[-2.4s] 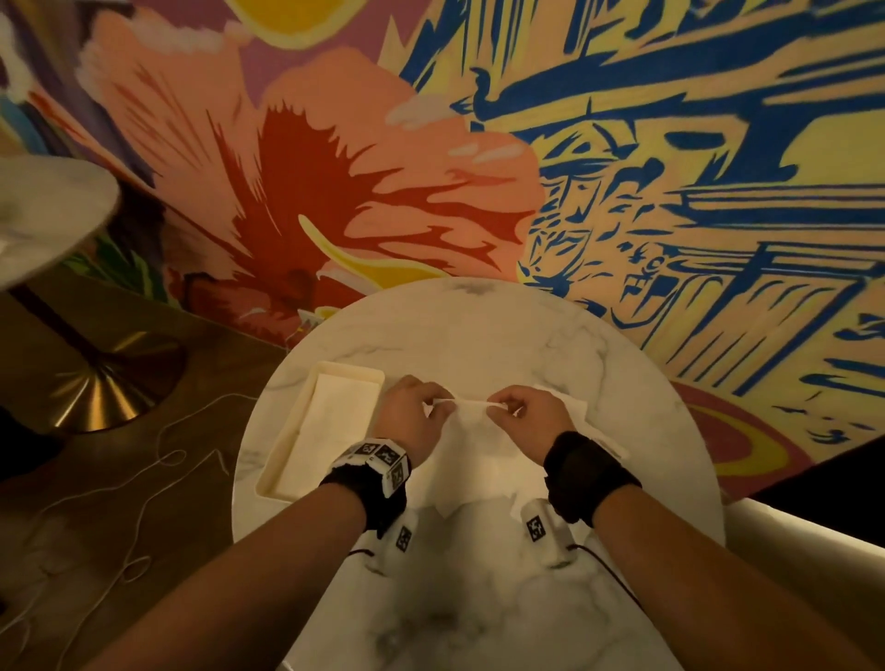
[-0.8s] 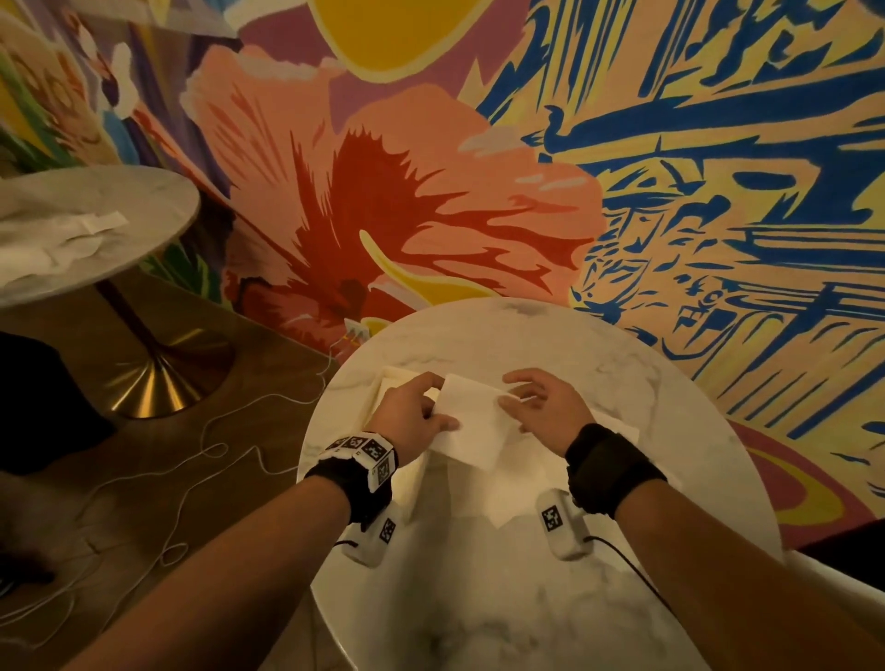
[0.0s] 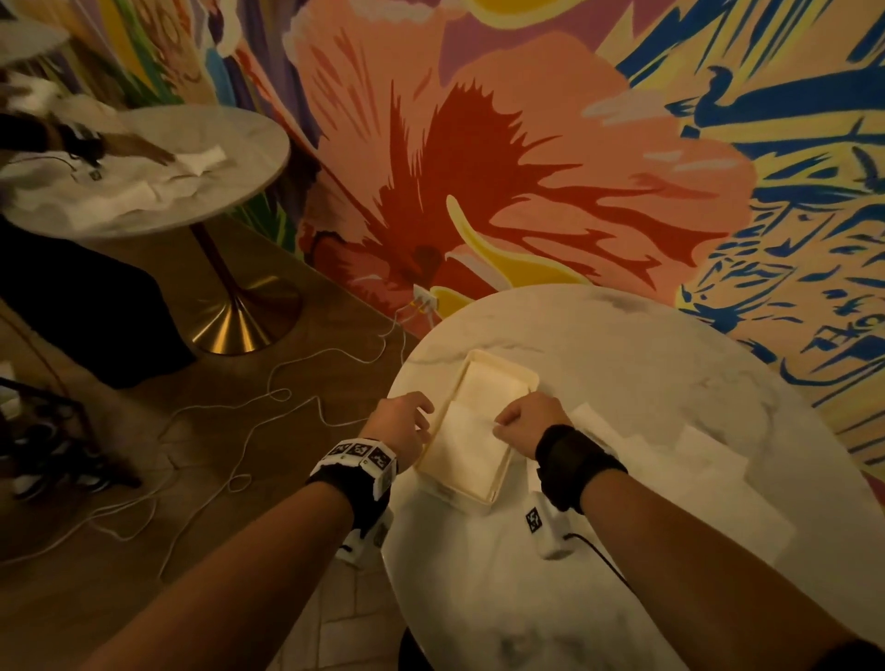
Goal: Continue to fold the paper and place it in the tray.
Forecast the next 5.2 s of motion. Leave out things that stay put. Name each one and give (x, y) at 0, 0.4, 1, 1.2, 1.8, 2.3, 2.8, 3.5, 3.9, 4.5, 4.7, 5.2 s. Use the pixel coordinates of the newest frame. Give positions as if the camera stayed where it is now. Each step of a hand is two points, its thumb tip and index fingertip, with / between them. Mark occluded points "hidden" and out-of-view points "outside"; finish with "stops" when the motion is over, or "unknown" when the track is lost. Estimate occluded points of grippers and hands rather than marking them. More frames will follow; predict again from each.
white paper napkin: hidden hidden hidden (724, 525) (724, 525) (739, 563) (792, 571) (735, 474) (683, 467) (635, 434) (610, 412) (549, 414)
left hand: (420, 431)/(431, 414) (429, 436)/(432, 410) (535, 429)/(543, 402) (608, 475)/(615, 451) (611, 563)/(636, 510) (611, 561)/(636, 510) (712, 522)/(707, 470) (682, 439)/(685, 442) (673, 452)/(664, 442) (614, 439)/(603, 397) (589, 419)/(573, 380) (542, 422)/(523, 385)
right hand: (495, 427)/(496, 427) (483, 437)/(487, 412) (594, 453)/(593, 439) (666, 511)/(662, 503) (735, 549)/(746, 536) (722, 539)/(725, 534) (779, 533)/(778, 524) (724, 466)/(727, 466) (670, 455)/(667, 455) (639, 429)/(656, 409) (609, 437)/(618, 422) (573, 400)/(576, 390)

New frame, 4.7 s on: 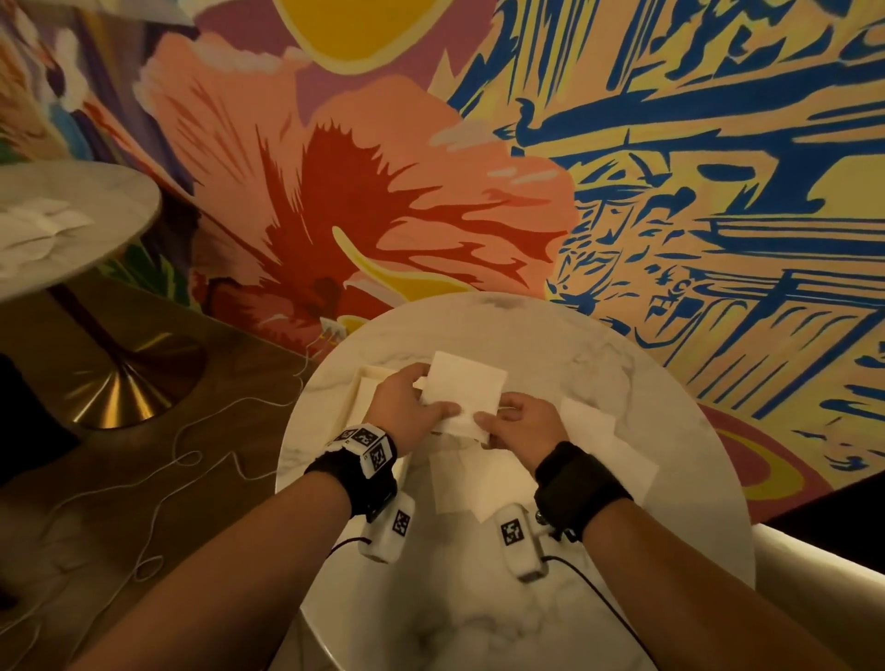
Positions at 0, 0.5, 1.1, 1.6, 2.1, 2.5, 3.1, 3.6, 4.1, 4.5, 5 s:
white paper napkin: (465, 393) (417, 407) (356, 447) (359, 456) stops
white paper napkin: hidden hidden hidden hidden hidden (516, 445) (530, 459) (528, 440) (520, 421) (507, 432) (470, 395)
left hand: (456, 405)/(440, 373) (416, 417)/(399, 387) (318, 434)/(317, 444) (321, 437)/(314, 422) (353, 413)/(345, 390) (480, 425)/(483, 411) (507, 442)/(508, 424) (517, 410)/(522, 401) (503, 401)/(503, 405) (506, 405)/(505, 406) (463, 397)/(445, 362)
right hand: (475, 417)/(483, 403) (442, 391)/(445, 383) (390, 419)/(394, 418) (378, 446)/(383, 420) (379, 439)/(380, 410) (508, 461)/(512, 451) (531, 478)/(537, 468) (544, 443)/(547, 423) (539, 413)/(538, 412) (519, 409)/(516, 409) (487, 412)/(499, 377)

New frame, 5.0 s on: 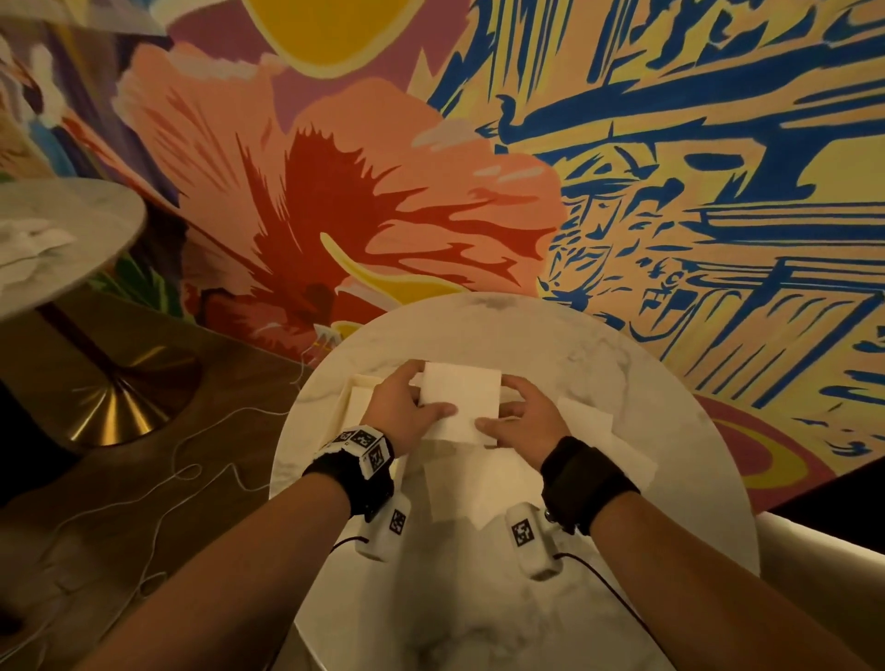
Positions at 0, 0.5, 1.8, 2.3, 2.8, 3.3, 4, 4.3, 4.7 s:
white paper napkin: (460, 403) (386, 398) hidden (374, 417) stops
white paper napkin: hidden hidden hidden (514, 462) (530, 469) (531, 426) (523, 433) (526, 431) (526, 419)
left hand: (453, 406)/(434, 370) (374, 401)/(363, 371) (392, 405)/(398, 382) (493, 453)/(492, 428) (519, 449)/(513, 445) (516, 421)/(511, 403) (502, 408)/(506, 390) (506, 410)/(510, 392) (504, 409)/(503, 411)
right hand: (478, 420)/(490, 382) (415, 375)/(417, 377) (466, 406)/(469, 401) (518, 499)/(522, 496) (524, 493)/(528, 489) (547, 444)/(560, 431) (546, 425)/(547, 405) (551, 417)/(551, 395) (548, 414)/(547, 414)

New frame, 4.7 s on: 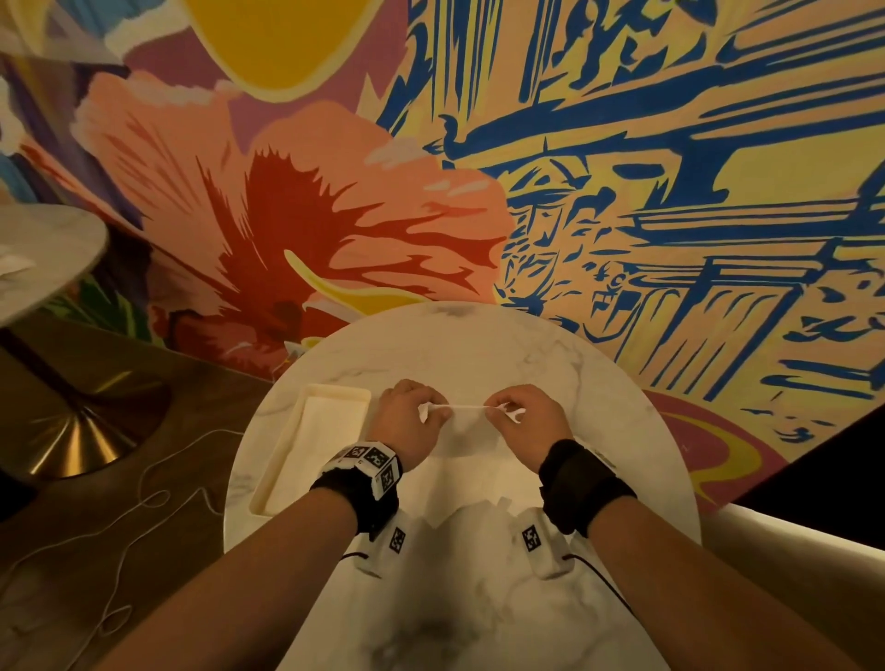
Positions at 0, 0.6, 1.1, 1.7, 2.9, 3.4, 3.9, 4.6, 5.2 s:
white paper napkin: (467, 414) (458, 419) (443, 398) (362, 412) (329, 420) stops
white paper napkin: hidden hidden hidden hidden hidden hidden (455, 463) (467, 476) (478, 438)
left hand: (447, 406)/(447, 408) (451, 411)/(439, 382) (426, 406)/(416, 376) (345, 414)/(339, 387) (311, 447)/(310, 451) (329, 413)/(335, 412) (425, 421)/(432, 412) (473, 448)/(477, 426) (471, 397)/(463, 399)
right hand: (490, 409)/(488, 409) (490, 395)/(487, 395) (436, 417)/(449, 394) (394, 384)/(392, 383) (325, 422)/(325, 393) (355, 403)/(352, 386) (483, 457)/(488, 442) (505, 482)/(497, 460) (513, 425)/(530, 424)

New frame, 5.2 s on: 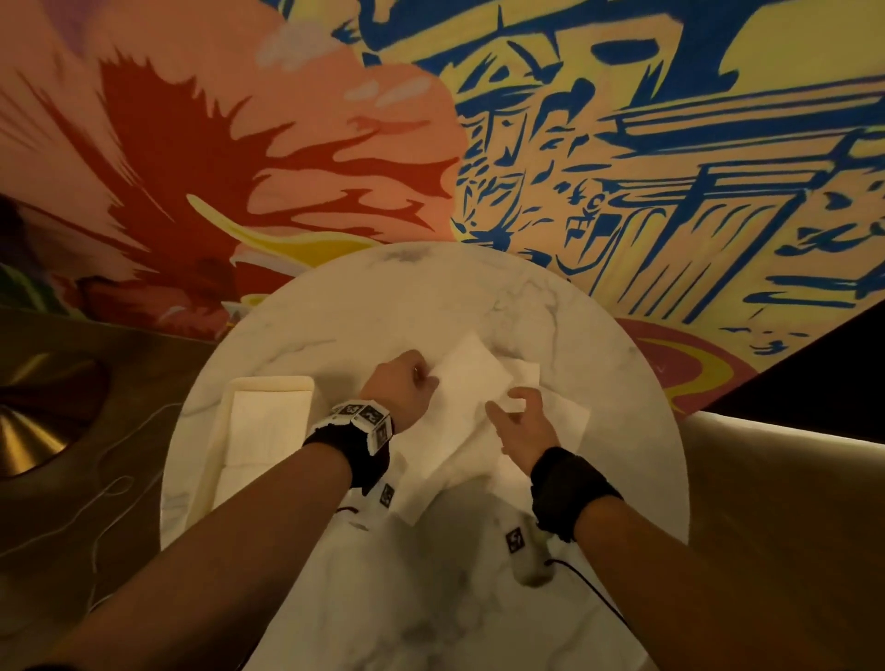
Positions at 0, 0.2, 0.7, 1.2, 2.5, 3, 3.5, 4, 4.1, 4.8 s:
white paper napkin: (445, 419) (443, 407) (420, 410) (398, 410) (337, 399) (226, 460) (234, 515) stops
left hand: (433, 375)/(424, 377) (424, 365)/(414, 368) (397, 387)/(400, 363) (381, 392)/(375, 388) (329, 405)/(311, 362) (205, 464)/(196, 432) (212, 501)/(214, 446) (243, 469)/(248, 429) (273, 452)/(280, 417) (414, 452)/(398, 416)
right hand: (485, 401)/(504, 393) (458, 393)/(486, 371) (444, 386)/(447, 373) (419, 394)/(414, 397) (385, 389)/(392, 375) (286, 407)/(283, 410) (274, 465)/(274, 468) (292, 446)/(292, 427) (329, 439)/(331, 425) (459, 487)/(453, 453)

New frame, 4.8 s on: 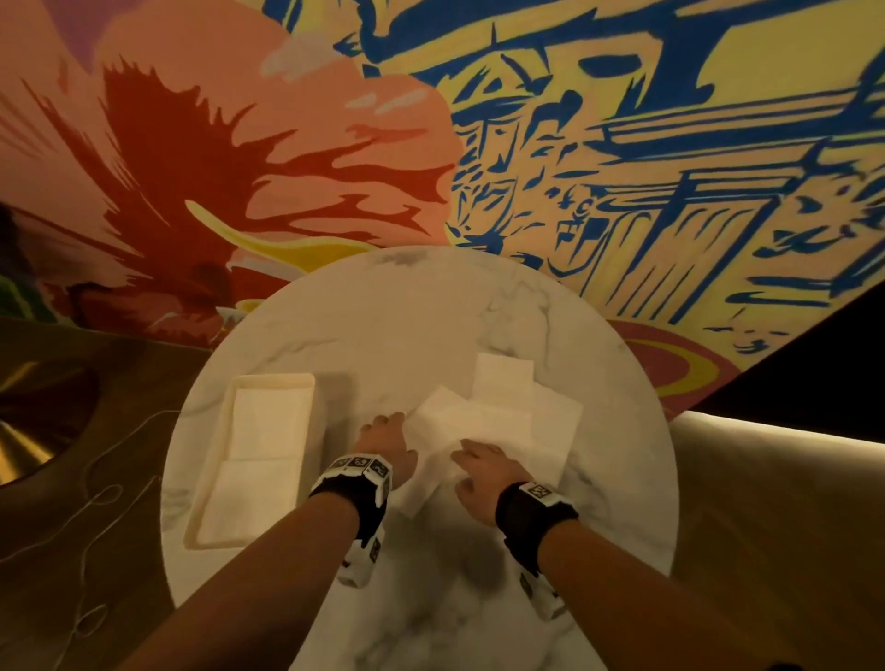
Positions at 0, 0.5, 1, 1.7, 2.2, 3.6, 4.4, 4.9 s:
white paper napkin: (431, 443) (439, 440) (420, 418) (356, 433) (308, 399) (271, 421) stops
left hand: (415, 447)/(399, 412) (413, 418)/(416, 398) (387, 386)/(398, 384) (323, 389)/(331, 392) (297, 409)/(276, 375) (242, 442)/(248, 422) (409, 418)/(415, 408) (446, 452)/(442, 428)
right hand: (459, 479)/(453, 447) (469, 451)/(467, 426) (444, 398)/(441, 397) (391, 385)/(383, 388) (319, 424)/(333, 388) (296, 412)/(307, 396) (479, 412)/(486, 408) (518, 409)/(528, 399)

